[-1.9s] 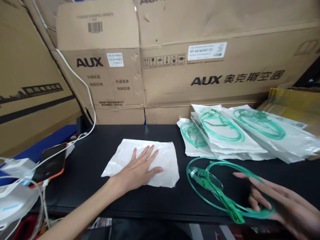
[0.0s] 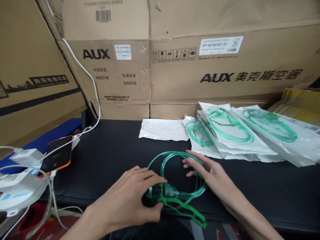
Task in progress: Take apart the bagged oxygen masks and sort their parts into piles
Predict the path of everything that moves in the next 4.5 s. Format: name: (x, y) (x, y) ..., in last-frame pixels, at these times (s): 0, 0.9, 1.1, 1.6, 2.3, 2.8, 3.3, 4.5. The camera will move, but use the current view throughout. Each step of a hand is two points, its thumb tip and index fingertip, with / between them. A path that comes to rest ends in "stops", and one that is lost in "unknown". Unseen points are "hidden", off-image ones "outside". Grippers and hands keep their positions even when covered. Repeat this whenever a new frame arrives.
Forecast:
coiled green tubing: (179, 176) (183, 175) (186, 172) (186, 173) (179, 176) (177, 175) (179, 183) (180, 176)
clear green oxygen mask: (158, 193) (159, 186) (162, 190) (160, 191) (108, 162) (113, 156) stops
green elastic strap: (184, 209) (160, 209) (166, 212) (162, 213) (108, 196) (106, 188) (105, 180) hidden
left hand: (158, 204)/(169, 182) (166, 168)/(165, 173) (179, 175)/(167, 190) (171, 179)/(165, 193) (121, 158)/(119, 157) (158, 150)/(160, 149) (162, 162)/(169, 155) (159, 159)/(153, 163)
right hand: (188, 157)/(185, 155) (175, 187)/(178, 190) (177, 185)/(178, 187) (180, 181)/(176, 188) (175, 181)/(173, 187) (180, 187)/(170, 184) (180, 193)/(172, 191) (183, 192)/(171, 186)

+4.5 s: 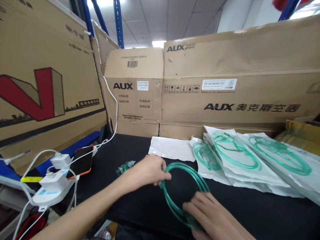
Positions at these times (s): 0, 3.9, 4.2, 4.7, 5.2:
coiled green tubing: (185, 192) (139, 144) stops
clear green oxygen mask: (125, 167) (166, 185) (173, 177) (175, 178) (177, 177)
green elastic strap: hidden (137, 183) (153, 182) (156, 183) (161, 181)
metal nose clip: hidden (164, 182) (168, 173) (176, 174) (178, 172)
left hand: (167, 176)/(161, 179) (168, 191)/(174, 180) (167, 183)/(166, 166) (172, 187)/(173, 189) (168, 186)/(168, 181)
right hand: (189, 213)/(177, 204) (184, 202)/(179, 185) (173, 182)/(171, 173) (171, 181)/(172, 177) (174, 178)/(174, 174)

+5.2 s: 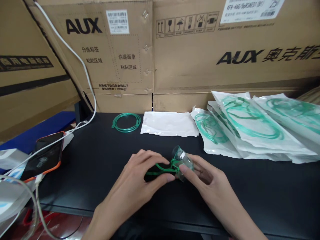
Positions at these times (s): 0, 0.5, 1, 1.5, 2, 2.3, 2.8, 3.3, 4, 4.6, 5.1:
clear green oxygen mask: (182, 163) (185, 161) (181, 166) (180, 168) (184, 162) (180, 168) (185, 162) (187, 161) (183, 165) (178, 172) (171, 174)
green elastic strap: (160, 170) (154, 153) (173, 155) (168, 154) (161, 160) (162, 158) (157, 162) (154, 174) (115, 161) (96, 172) (96, 172)
metal nose clip: (182, 155) (185, 155) (181, 163) (180, 166) (180, 165) (180, 165) (185, 159) (183, 156) (179, 160) (169, 165) (166, 174)
left hand: (170, 175)/(170, 168) (156, 162)/(157, 153) (165, 169)/(171, 162) (161, 167)/(172, 163) (157, 162)/(161, 166) (164, 168)/(166, 161) (159, 167)/(157, 173) (170, 182)/(167, 146) (113, 173)/(119, 153) (171, 162)/(173, 172) (161, 168)/(162, 171)
right hand: (179, 165)/(176, 157) (183, 162)/(181, 158) (177, 169)/(175, 159) (177, 172)/(175, 162) (183, 164)/(181, 158) (177, 172)/(175, 162) (184, 165)/(183, 156) (183, 164)/(183, 156) (180, 167)/(179, 159) (173, 180)/(173, 167) (176, 180)/(172, 173)

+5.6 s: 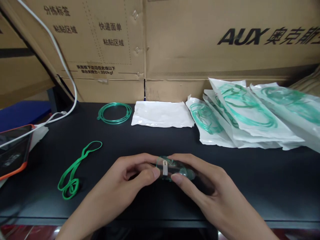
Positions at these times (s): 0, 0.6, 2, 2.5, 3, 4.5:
clear green oxygen mask: (173, 169) (177, 172) (179, 173) (182, 171) (182, 171) (179, 176)
metal nose clip: (165, 168) (173, 168) (173, 167) (177, 165) (178, 166) (170, 177)
left hand: (161, 167)/(168, 163) (170, 165)/(169, 160) (171, 171)/(176, 176) (173, 169)/(178, 172) (175, 168)/(179, 173) (170, 185)/(174, 168)
right hand: (172, 173)/(166, 163) (175, 166)/(170, 165) (174, 164)/(164, 154) (177, 166)/(167, 153) (180, 166)/(169, 152) (180, 187)/(177, 172)

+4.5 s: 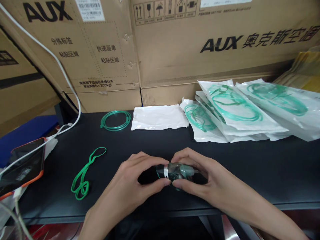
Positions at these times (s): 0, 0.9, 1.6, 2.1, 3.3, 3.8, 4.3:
clear green oxygen mask: (177, 173) (178, 168) (175, 160) (153, 147) (143, 137) stops
metal nose clip: (166, 171) (163, 167) (134, 184) (132, 188) stops
white and clear mask bag: (237, 107) (237, 107) (237, 107) (237, 107) (243, 110) (236, 103) (223, 89)
oxygen mask with green tubing and strap: (234, 103) (234, 103) (234, 103) (234, 103) (247, 106) (239, 107) (224, 108)
left hand: (167, 179)/(170, 164) (164, 173)/(167, 159) (130, 197)/(132, 190) (132, 175)/(135, 167) unknown
right hand: (175, 179)/(172, 167) (171, 160)/(174, 162) (178, 168)/(172, 147) (159, 150)/(152, 137) (208, 94)/(212, 88) unknown

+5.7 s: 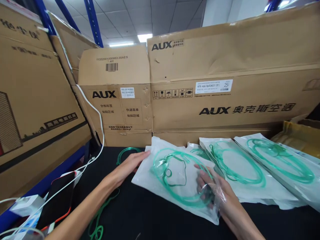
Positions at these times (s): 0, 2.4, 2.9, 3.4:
white and clear mask bag: (178, 179) (166, 158) stops
oxygen mask with green tubing and strap: (181, 177) hidden hidden (188, 226)
left hand: (151, 154)/(155, 160) (172, 161)/(172, 155) (154, 184)/(155, 176) (168, 228)/(166, 201)

